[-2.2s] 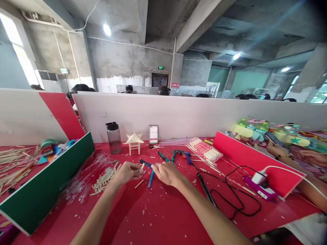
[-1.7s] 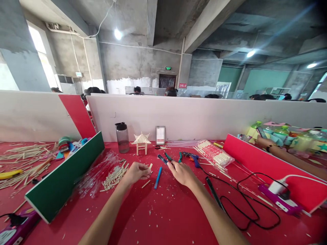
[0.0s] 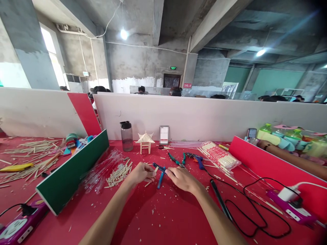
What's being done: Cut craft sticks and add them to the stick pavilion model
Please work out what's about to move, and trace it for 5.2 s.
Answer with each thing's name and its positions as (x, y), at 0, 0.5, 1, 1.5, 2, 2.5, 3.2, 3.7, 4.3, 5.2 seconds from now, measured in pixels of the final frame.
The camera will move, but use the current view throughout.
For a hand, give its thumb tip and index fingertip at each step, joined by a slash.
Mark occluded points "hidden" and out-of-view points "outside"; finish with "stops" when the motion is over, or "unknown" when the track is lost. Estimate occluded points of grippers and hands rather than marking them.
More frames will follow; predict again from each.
blue-handled cutter: (161, 169) (166, 168) (181, 182) (187, 179) stops
bunch of short cut sticks: (156, 170) (152, 170) (152, 176) (153, 165) (155, 166) (162, 171) (155, 190) (153, 187) (155, 179) (153, 177)
left hand: (159, 173)/(155, 177) (151, 175)/(150, 177) (147, 181)/(147, 181) (155, 168)/(151, 173) (159, 170)/(155, 173) (153, 173)/(156, 168) (143, 167)/(149, 165) (141, 168)/(149, 165) (153, 186)/(155, 166) (154, 186)/(155, 169)
right hand: (167, 170)/(169, 178) (169, 170)/(173, 173) (176, 178)/(178, 172) (157, 166)/(155, 162) (156, 164)/(154, 161) (162, 165)/(159, 164) (152, 187)/(149, 189) (151, 184)/(150, 185) (155, 174)/(158, 168) (152, 176)/(154, 169)

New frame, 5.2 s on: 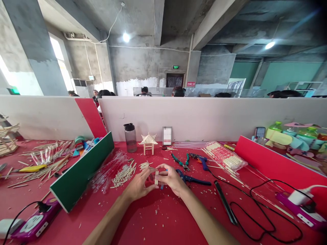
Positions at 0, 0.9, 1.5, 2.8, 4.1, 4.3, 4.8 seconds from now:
blue marker pen: (162, 186) (162, 186) (162, 186) (162, 186) (149, 172) (151, 169) (151, 169)
bunch of short cut sticks: (156, 178) (157, 179) (158, 179) (157, 185) hidden hidden (159, 185)
left hand: (158, 187)/(159, 170) (159, 187)/(159, 172) (159, 186)/(159, 169) (159, 192)/(160, 180) (143, 167)/(140, 161) (148, 172)/(147, 165) (161, 191)/(160, 181)
right hand: (155, 178)/(158, 170) (156, 176)/(157, 168) (156, 175)/(159, 168) (163, 179)/(159, 175) (156, 184)/(144, 173) (162, 174)/(152, 167) (167, 168)/(162, 169)

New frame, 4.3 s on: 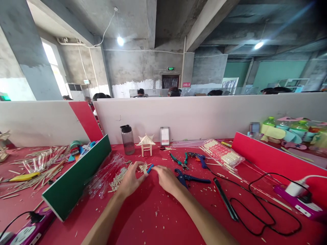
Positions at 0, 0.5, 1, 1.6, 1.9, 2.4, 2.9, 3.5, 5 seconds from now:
left hand: (147, 173)/(145, 166) (160, 192)/(160, 182) (158, 196)/(159, 178) (159, 193)/(160, 177) (158, 192)/(160, 177) (158, 192)/(160, 178) (157, 192)/(160, 178) (157, 191)/(160, 180) (159, 188)/(159, 177)
right hand: (161, 175)/(150, 168) (166, 168)/(161, 169) (164, 172)/(160, 172) (161, 189)/(154, 172) (161, 188)/(154, 172) (161, 188)/(153, 174) (161, 188)/(153, 174) (167, 179)/(162, 170) (205, 142)/(207, 143)

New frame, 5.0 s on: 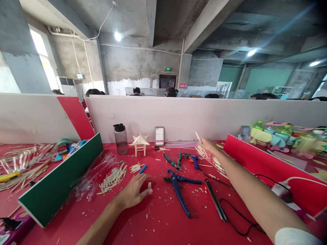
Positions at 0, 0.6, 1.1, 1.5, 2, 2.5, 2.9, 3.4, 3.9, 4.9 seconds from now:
long wooden stick: (198, 137) (161, 146) (163, 162) (163, 157) (143, 163) (139, 166) (120, 160) (141, 169) (139, 166) (142, 164)
long wooden stick: (198, 137) (161, 146) (163, 162) (163, 157) (143, 163) (139, 166) (120, 160) (141, 169) (139, 166) (142, 164)
clear plastic wrapper: (198, 137) (161, 146) (161, 163) (161, 159) (146, 167) (146, 171) (155, 164) (151, 170) (148, 174) (145, 172)
left hand: (151, 191)/(152, 179) (152, 168)/(153, 171) (146, 169)/(142, 178) (151, 173)/(150, 182) (141, 164)/(143, 168) (134, 160)/(134, 165) (112, 155)/(110, 157) (132, 159)/(131, 162) (141, 164)/(140, 165) (144, 166)/(145, 169)
right hand: (199, 144)/(200, 144) (160, 141)/(160, 145) (156, 162)/(156, 165) (149, 167)/(151, 172) (148, 173)/(152, 183) (151, 175)/(157, 185) (161, 169)/(164, 179) (153, 174)/(151, 175) (149, 177)/(151, 182) (146, 177)/(146, 185)

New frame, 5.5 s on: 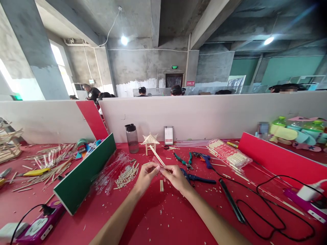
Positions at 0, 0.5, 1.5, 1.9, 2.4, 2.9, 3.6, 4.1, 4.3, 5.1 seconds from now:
long wooden stick: (157, 157) (159, 155) (160, 156) (159, 156) (157, 155) (154, 163) (160, 161) (166, 161) (166, 161) (171, 166)
long wooden stick: (157, 157) (161, 155) (161, 155) (160, 156) (157, 156) (152, 161) (153, 181) (148, 202) (148, 206) (148, 206)
clear plastic wrapper: (159, 168) (123, 150) hidden hidden hidden hidden hidden hidden hidden hidden
left hand: (161, 167)/(162, 170) (125, 153)/(123, 155) unknown
right hand: (160, 169)/(161, 177) (161, 168)/(158, 171) (162, 169)/(157, 169) (162, 169)/(157, 169) (164, 168)/(158, 167) (160, 173)/(157, 169) (161, 175)/(164, 180) (164, 170)/(163, 167) (165, 171)/(164, 163) (172, 159)/(171, 164)

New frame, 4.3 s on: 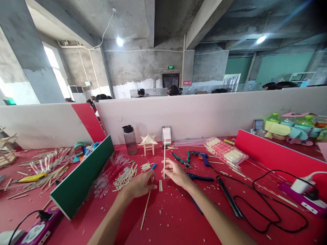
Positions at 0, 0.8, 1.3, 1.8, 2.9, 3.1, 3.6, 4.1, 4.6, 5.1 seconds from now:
long wooden stick: (165, 161) (169, 166) (165, 166) (168, 160) stops
left hand: (156, 188)/(155, 182) (164, 191)/(165, 182) (161, 181)/(165, 172) (163, 175)/(161, 173) (165, 177)/(159, 174) (165, 177)/(159, 174) (164, 177)/(159, 174) (162, 172)/(160, 175) (165, 176)/(162, 176) (165, 177)/(162, 177)
right hand: (164, 171)/(162, 163) (169, 158)/(169, 164) (165, 169)/(166, 173) (165, 165)/(165, 161) (160, 170)/(161, 169) (160, 171)/(161, 170) (161, 168)/(161, 168) stops

